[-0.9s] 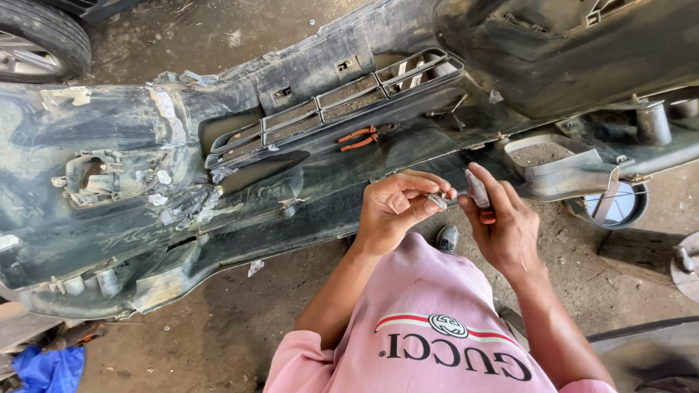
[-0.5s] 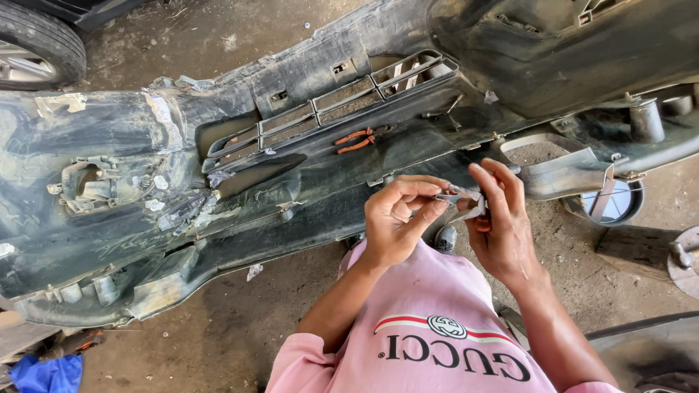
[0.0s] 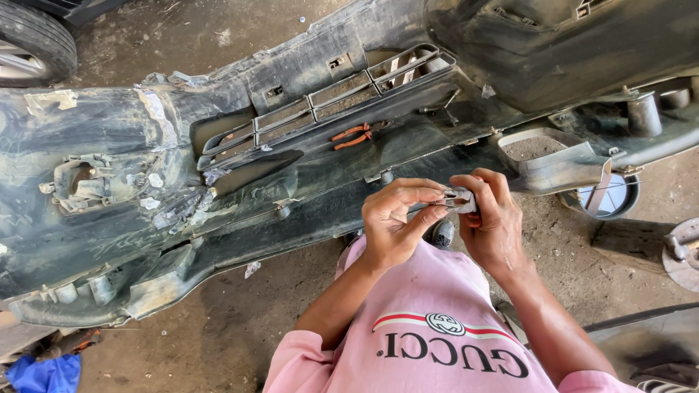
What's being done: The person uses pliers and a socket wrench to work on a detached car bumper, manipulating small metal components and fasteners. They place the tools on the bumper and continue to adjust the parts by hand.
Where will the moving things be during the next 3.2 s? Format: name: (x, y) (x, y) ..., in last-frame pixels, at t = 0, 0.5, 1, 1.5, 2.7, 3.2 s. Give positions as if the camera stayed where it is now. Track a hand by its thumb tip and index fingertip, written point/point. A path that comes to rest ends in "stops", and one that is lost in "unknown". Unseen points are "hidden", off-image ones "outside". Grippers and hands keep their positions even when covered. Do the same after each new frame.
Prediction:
metal pliers with red grip: (464, 203) (466, 202) (467, 202) (479, 202) (472, 207) (481, 193)
right hand: (466, 207)/(458, 178) (462, 205)/(459, 186) (462, 201)/(459, 186) (471, 194)/(476, 173) (470, 210)/(460, 187) (456, 199)/(461, 177)

